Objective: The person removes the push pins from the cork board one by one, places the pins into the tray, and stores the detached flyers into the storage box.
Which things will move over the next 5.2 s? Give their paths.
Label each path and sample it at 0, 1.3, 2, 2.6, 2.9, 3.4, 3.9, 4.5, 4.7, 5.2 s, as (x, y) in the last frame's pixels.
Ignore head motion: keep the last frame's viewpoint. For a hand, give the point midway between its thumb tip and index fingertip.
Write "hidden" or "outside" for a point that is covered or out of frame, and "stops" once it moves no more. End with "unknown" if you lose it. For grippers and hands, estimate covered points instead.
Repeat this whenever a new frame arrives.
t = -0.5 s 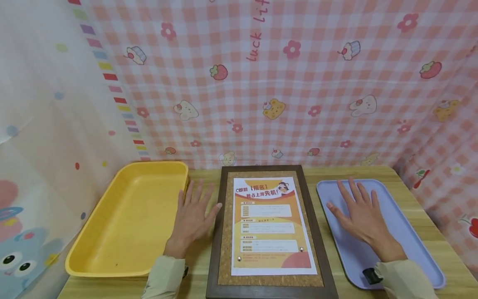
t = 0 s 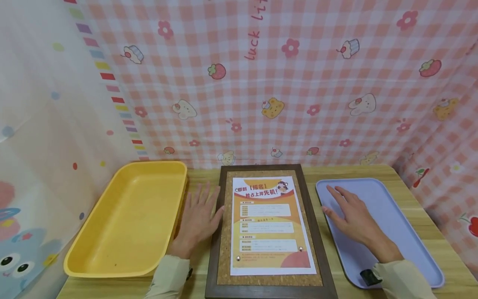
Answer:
left hand: (221, 195) (237, 207) (239, 208) unknown
right hand: (320, 196) (295, 230) (296, 243) stops

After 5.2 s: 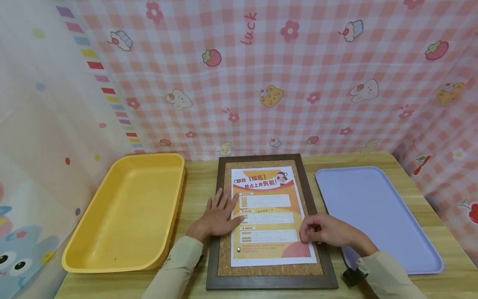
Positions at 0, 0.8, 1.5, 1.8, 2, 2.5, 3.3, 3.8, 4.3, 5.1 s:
right hand: (298, 235) (294, 231) (300, 214) (308, 201) (312, 193) (318, 182) (326, 176) (326, 176) (324, 179) (324, 181)

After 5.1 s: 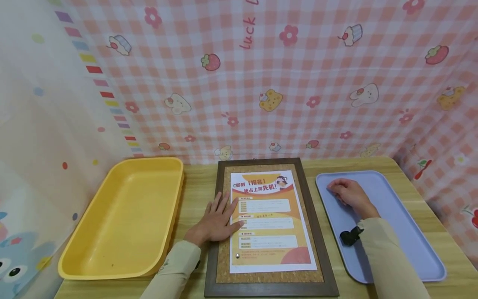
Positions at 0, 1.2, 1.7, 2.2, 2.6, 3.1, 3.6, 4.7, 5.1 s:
right hand: (324, 185) (324, 185) (325, 183) (311, 175) (297, 173) (285, 173) (281, 174) stops

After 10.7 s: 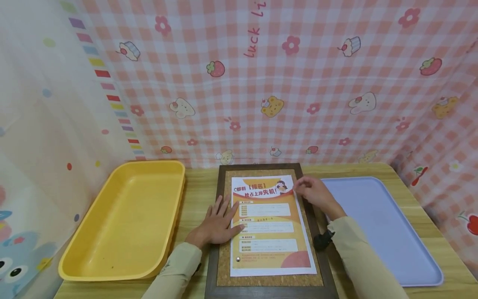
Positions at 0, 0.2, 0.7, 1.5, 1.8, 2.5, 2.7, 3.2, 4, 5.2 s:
metal push pin: (294, 188) (300, 188) (315, 187) (330, 190) (333, 191) stops
right hand: (291, 185) (296, 185) (309, 184) (323, 187) (327, 189) stops

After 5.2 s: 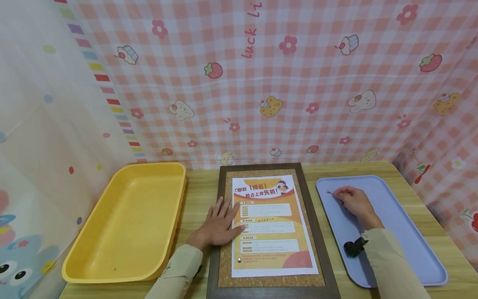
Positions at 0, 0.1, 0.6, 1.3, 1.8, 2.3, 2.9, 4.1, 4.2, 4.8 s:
right hand: (329, 191) (330, 191) (325, 188) (296, 198) (277, 213) (257, 234) (241, 252) (240, 258) stops

